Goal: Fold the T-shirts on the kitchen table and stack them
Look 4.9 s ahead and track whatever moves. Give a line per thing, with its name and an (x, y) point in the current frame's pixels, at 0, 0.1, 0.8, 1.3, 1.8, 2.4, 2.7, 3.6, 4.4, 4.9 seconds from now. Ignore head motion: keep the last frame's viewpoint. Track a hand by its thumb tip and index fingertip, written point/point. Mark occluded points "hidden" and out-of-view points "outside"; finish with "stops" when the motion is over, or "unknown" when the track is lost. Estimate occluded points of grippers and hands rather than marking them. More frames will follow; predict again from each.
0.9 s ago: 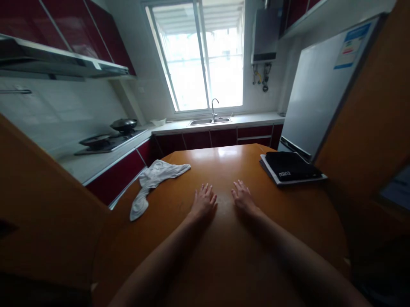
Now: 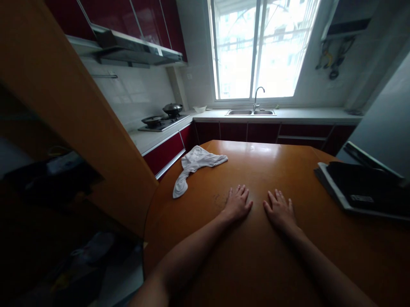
white T-shirt: (196, 162) (196, 162) (200, 161) (206, 168) (215, 174) (222, 177) (235, 180) (249, 178) (249, 187) (259, 208)
left hand: (253, 201)/(250, 190) (246, 195)/(244, 185) (195, 176)/(198, 171) (216, 178)/(220, 174) (237, 194)/(242, 189) (227, 185)/(231, 180) (238, 197)/(243, 192) (242, 194)/(242, 188) (208, 176)/(208, 170) (231, 191)/(230, 181)

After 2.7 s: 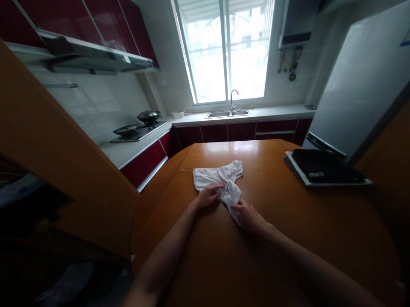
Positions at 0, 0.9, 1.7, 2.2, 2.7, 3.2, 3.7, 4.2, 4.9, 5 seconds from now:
white T-shirt: (220, 179) (231, 176) (234, 183) (247, 200) (243, 201) (240, 180) (239, 178) (239, 224) (239, 220) (240, 211)
left hand: (222, 193)/(226, 188) (225, 190)/(225, 184) (192, 179)/(192, 173) (215, 189)/(214, 180) (203, 187)/(201, 188) (217, 159)/(219, 153) (219, 201)/(222, 205) (200, 261)/(206, 259) (214, 173)/(214, 169) (216, 168)/(216, 164)
right hand: (240, 217)/(228, 209) (252, 180)/(250, 178) (272, 192)/(265, 195) (271, 200)/(271, 203) (250, 174)/(253, 174) (258, 156)/(257, 152) (268, 207)/(268, 209) (280, 256)/(278, 257) (249, 172)/(253, 168) (250, 169)/(254, 163)

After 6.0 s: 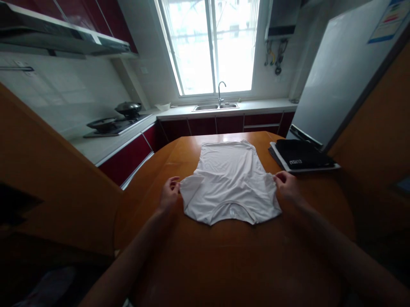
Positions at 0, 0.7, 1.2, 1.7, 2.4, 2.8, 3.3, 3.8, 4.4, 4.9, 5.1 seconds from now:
white T-shirt: (229, 182) (231, 186) (230, 207) (229, 208) (231, 203) (231, 201) (231, 206) (232, 206) (232, 200) stops
left hand: (180, 183)/(181, 179) (202, 209)/(205, 196) (190, 177)/(191, 173) (195, 155)/(194, 154) (201, 147)/(197, 146) (198, 145)/(196, 143) (206, 150)/(205, 146) (208, 152)/(206, 148) (202, 195)/(200, 184) (202, 198)/(198, 186) (206, 201)/(202, 189)
right hand: (273, 177)/(273, 179) (260, 219)/(256, 201) (262, 173)/(259, 172) (247, 148)/(245, 147) (250, 142)/(254, 140) (250, 139)/(252, 137) (244, 145)/(245, 143) (244, 147)/(247, 143) (267, 187)/(268, 177) (269, 196)/(269, 184) (262, 202)/(263, 189)

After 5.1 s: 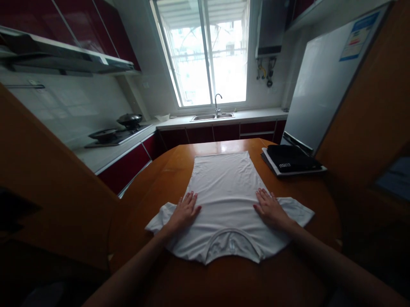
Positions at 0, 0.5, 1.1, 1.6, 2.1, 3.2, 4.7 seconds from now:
white T-shirt: (226, 204) (227, 212) (230, 210) (230, 211) (227, 203) stops
left hand: (201, 205)/(197, 194) (206, 164)/(203, 160) (213, 162)/(208, 158) (214, 159)/(210, 155) (225, 216)/(231, 198) (226, 224)/(227, 204) (218, 209)/(222, 199)
right hand: (254, 204)/(255, 192) (239, 168)/(240, 162) (237, 159)/(242, 155) (235, 154)/(239, 150) (233, 212)/(228, 196) (232, 213)/(230, 197) (236, 210)/(230, 200)

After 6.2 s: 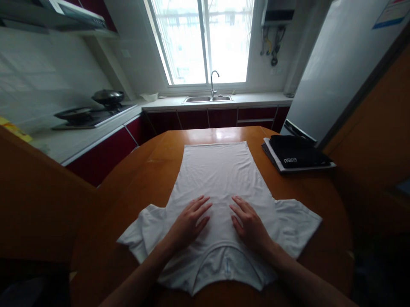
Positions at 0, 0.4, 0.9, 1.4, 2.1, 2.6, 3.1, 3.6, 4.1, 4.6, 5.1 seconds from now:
white T-shirt: (220, 205) (220, 205) (220, 205) (220, 205) (220, 205) (232, 212) (229, 213) (227, 225) (230, 217) (229, 213) (228, 214)
left hand: (208, 217)/(215, 206) (207, 215)/(213, 204) (213, 218)/(217, 199) (216, 229)/(219, 207) (154, 202)/(151, 190) (129, 232)/(125, 239) (123, 240)/(122, 237) (149, 227)/(149, 216) (162, 209)/(168, 207) (171, 216)/(171, 212) (162, 210)/(166, 209)
right hand: (236, 217)/(227, 206) (235, 219)/(227, 208) (231, 219)/(227, 202) (228, 225)/(228, 205) (229, 226)/(225, 211) (198, 243)/(192, 227) outside/(147, 297) (176, 221)/(171, 219) (186, 216)/(178, 226) (190, 224)/(190, 219) (183, 205)/(181, 205)

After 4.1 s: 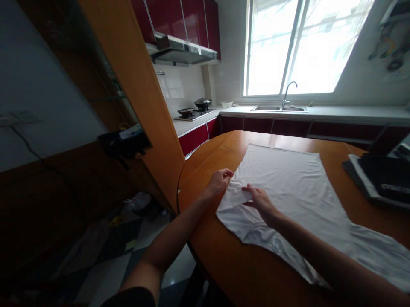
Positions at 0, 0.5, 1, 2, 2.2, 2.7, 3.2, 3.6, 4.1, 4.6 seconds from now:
white T-shirt: (286, 201) (284, 201) (283, 201) (284, 200) (284, 200) (283, 199) (283, 199) (283, 199) (283, 199) (280, 195)
left hand: (230, 174)/(234, 175) (232, 184)/(232, 181) (227, 177)/(230, 177) (237, 185)/(242, 177) (237, 187)/(240, 179) (227, 171)/(229, 166) (221, 169)/(224, 166) (242, 187)/(248, 181) (252, 206)/(258, 192) (249, 202)/(256, 191)
right hand: (248, 184)/(240, 189) (247, 193)/(246, 192) (242, 180)/(240, 180) (244, 191)/(241, 184) (238, 191)/(238, 180) (232, 191)/(234, 178) (222, 200)/(225, 185) (270, 185)/(270, 175) (394, 230)/(388, 221) (398, 251)/outside

